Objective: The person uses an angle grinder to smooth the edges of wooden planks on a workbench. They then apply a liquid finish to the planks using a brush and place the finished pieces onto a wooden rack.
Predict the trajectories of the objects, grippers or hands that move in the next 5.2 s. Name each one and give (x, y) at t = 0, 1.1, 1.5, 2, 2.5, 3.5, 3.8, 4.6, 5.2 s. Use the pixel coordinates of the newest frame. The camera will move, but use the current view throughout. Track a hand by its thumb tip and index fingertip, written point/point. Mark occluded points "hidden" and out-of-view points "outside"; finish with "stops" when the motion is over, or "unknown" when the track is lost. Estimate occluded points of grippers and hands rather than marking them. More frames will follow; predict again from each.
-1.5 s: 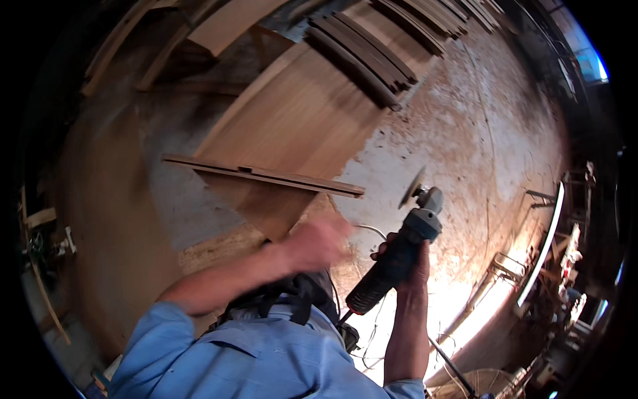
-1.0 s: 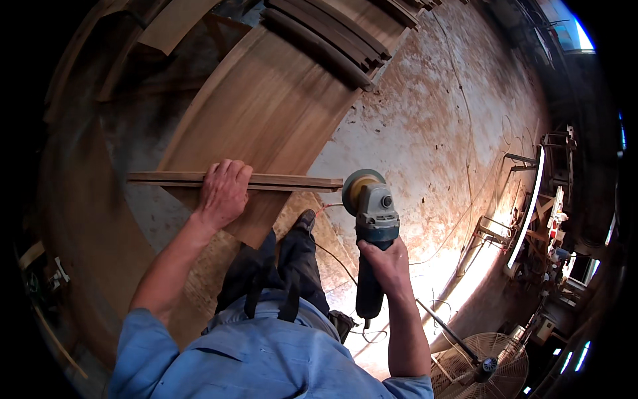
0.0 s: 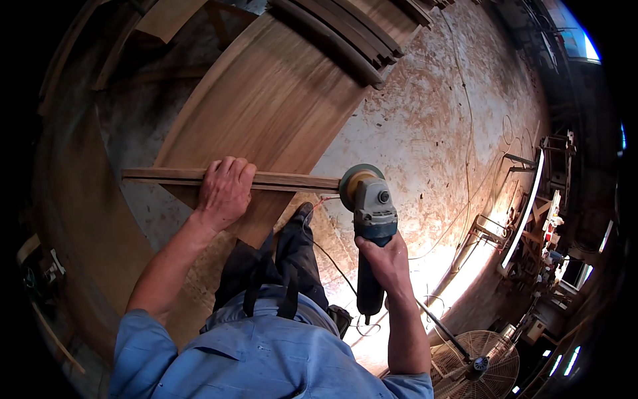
angle grinder: (374, 227) (381, 232) (395, 236) (374, 232) (376, 232) (388, 210) (364, 199) (261, 132) (269, 118)
grooved wooden plank: (232, 180) (236, 179) (234, 178) (231, 178) (231, 178) (177, 218) (169, 225) (165, 221) (166, 228)
left hand: (246, 184)/(252, 169) (245, 183)/(252, 168) (246, 181)/(252, 168) (244, 181)/(252, 167) (244, 182)/(252, 167) (187, 225)/(180, 191) (181, 233)/(167, 202) (173, 244)/(154, 217) (174, 249)/(156, 219)
right hand: (359, 240)/(369, 229) (364, 242)/(371, 235) (376, 239)/(381, 235) (355, 237)/(365, 227) (359, 238)/(367, 229) (416, 194)/(383, 186) (407, 176)/(360, 170) (270, 130)/(273, 140) (266, 138)/(285, 120)

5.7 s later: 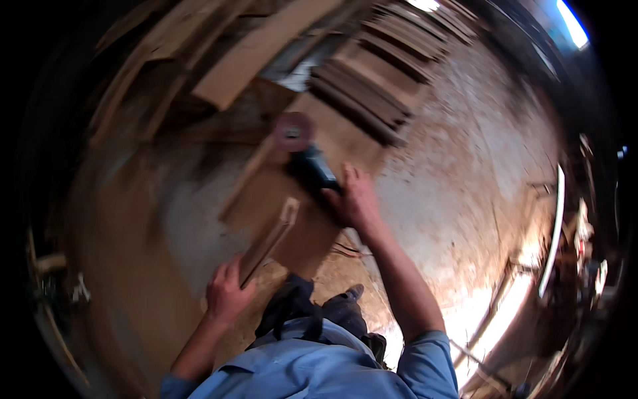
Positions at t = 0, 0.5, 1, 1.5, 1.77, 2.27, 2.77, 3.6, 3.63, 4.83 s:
angle grinder: (314, 168) (431, 233) hidden hidden hidden hidden hidden hidden hidden hidden
grooved wooden plank: (251, 261) (425, 294) (507, 304) (543, 292) (548, 290) (559, 301) (555, 322) (571, 317) (571, 316) (571, 304)
left hand: (250, 281)/(239, 253) (405, 313)/(415, 283) (493, 306)/(488, 293) (540, 283)/(533, 273) (542, 280)/(541, 272) (556, 294)/(556, 290) (557, 315)/(555, 312) (571, 320)/(568, 317) (571, 320)/(568, 316) (570, 313)/(570, 310)
right hand: (327, 192)/(346, 168) (450, 282)/(437, 277) (525, 310)/(521, 304) (546, 311)/(546, 312) (550, 310)/(551, 310) (560, 315)/(560, 314) (549, 348)/(548, 347) (543, 351)/(543, 351) (544, 351)/(544, 350) (578, 295)/(577, 296)

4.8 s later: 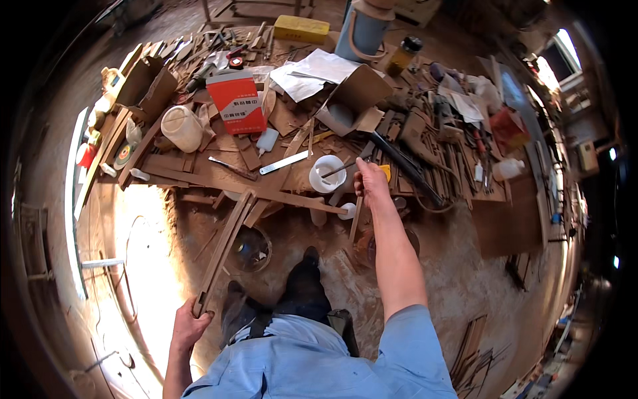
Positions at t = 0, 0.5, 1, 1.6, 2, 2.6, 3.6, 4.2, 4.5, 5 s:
grooved wooden plank: (214, 271) (241, 281) (257, 268) (264, 263) (266, 264) (253, 270) (261, 290) (262, 285) (263, 285) (273, 285)
thin glue brush: (340, 169) (344, 167) (351, 164) (352, 137) (297, 240) (271, 274) (361, 151) (353, 156) (354, 144) (339, 168)
left hand: (210, 314)/(205, 301) (249, 323)/(235, 309) (277, 314)/(261, 297) (286, 291)/(270, 280) (287, 291)/(273, 283) (277, 299)/(263, 294) (279, 330)/(260, 319) (279, 321)/(264, 310) (271, 330)/(252, 319) (271, 332)/(256, 319)
right hand: (358, 159)/(360, 169) (348, 160)/(345, 163) (363, 149)/(359, 157) (391, 113)/(384, 123) (308, 221)/(303, 226) (277, 274)/(274, 272) (373, 137)/(369, 145) (354, 149)/(352, 154) (383, 128)/(376, 136) (351, 145)/(351, 152)

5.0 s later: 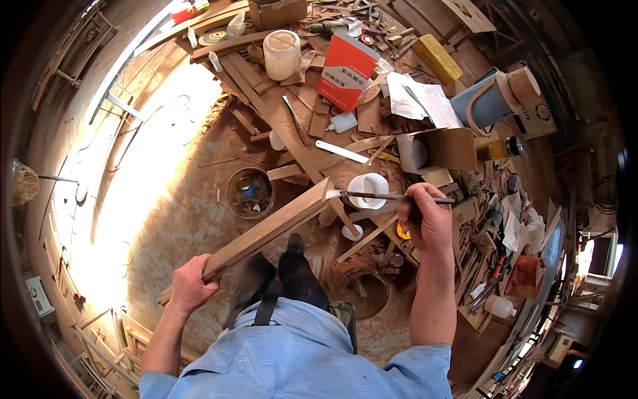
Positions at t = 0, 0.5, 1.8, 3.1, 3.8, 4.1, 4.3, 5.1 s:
grooved wooden plank: (249, 242) (249, 250) (238, 244) (245, 254) stops
thin glue brush: (389, 197) (388, 189) (357, 209) (371, 210) (344, 230) (353, 222) (357, 213) (370, 208)
left hand: (214, 278)/(212, 258) (211, 285)/(210, 264) (210, 279)/(205, 259) (218, 301)/(218, 275) stops
right hand: (415, 187)/(409, 192) (412, 177)/(406, 184) (365, 214)/(364, 212) (382, 214)/(378, 212) (345, 240)/(351, 236) (367, 226)/(364, 228) (382, 211)/(373, 214) (390, 204)/(383, 208)

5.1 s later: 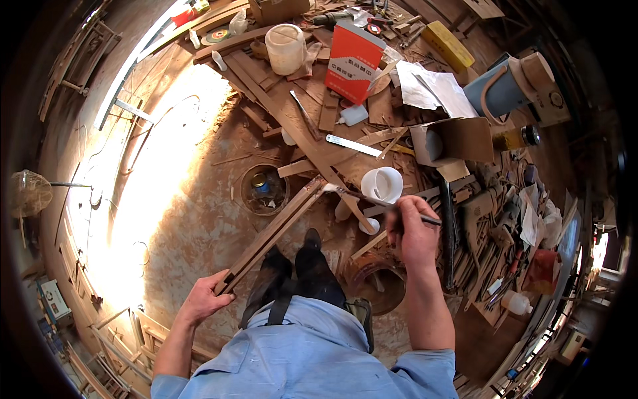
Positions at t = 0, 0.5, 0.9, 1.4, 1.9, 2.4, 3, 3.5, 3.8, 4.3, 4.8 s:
grooved wooden plank: (254, 252) (257, 253) (256, 255) (266, 259) (266, 261) (264, 260) (261, 262) (213, 251) (193, 259) (192, 330) (216, 379)
thin glue brush: (383, 204) (437, 194) (414, 192) (412, 194) (403, 197) (399, 211) (421, 198) (419, 182) (423, 174) hidden hidden
left hand: (233, 299)/(233, 274) (232, 300)/(236, 281) (231, 300)/(236, 288) (235, 303)/(241, 291) (234, 305)/(241, 291) (236, 302)/(240, 284) (237, 301)/(240, 282) (217, 293)/(204, 272) (207, 297)/(194, 282) (210, 351)/(200, 339) (237, 388)/(235, 387)
right hand: (404, 200)/(396, 204) (449, 189)/(440, 195) (422, 184)/(415, 190) (455, 184)/(442, 192) (437, 181)/(422, 193) (417, 209)/(412, 219) (430, 201)/(427, 205) (435, 175)/(429, 176) (443, 172)/(437, 173) (322, 176)/(324, 177) (225, 229)/(232, 231)

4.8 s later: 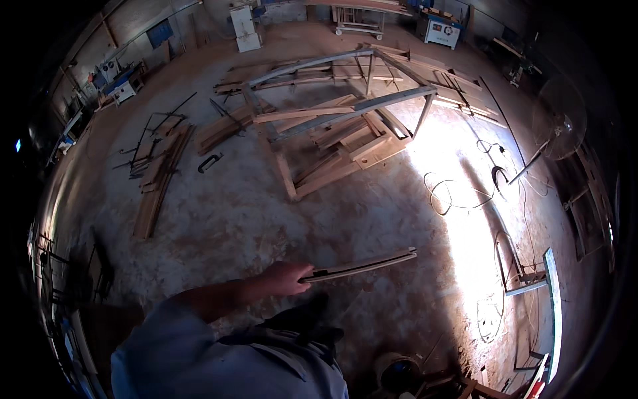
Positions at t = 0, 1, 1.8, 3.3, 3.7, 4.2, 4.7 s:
grooved wooden plank: (334, 272) (297, 133) (306, 137) (311, 126) (311, 132) (303, 138) (301, 134)
left hand: (308, 288)/(308, 277) (290, 138)/(289, 131) (289, 141)/(289, 132) (288, 122)/(291, 133) (289, 130)/(290, 127) (287, 140)/(289, 127) (292, 138)/(292, 126)
right hand: (419, 386)/(412, 384) (392, 278)/(385, 285) (409, 220)/(404, 228) (386, 226)/(380, 232) (384, 226)/(378, 232) (386, 225)/(380, 232) (393, 222)/(389, 230)

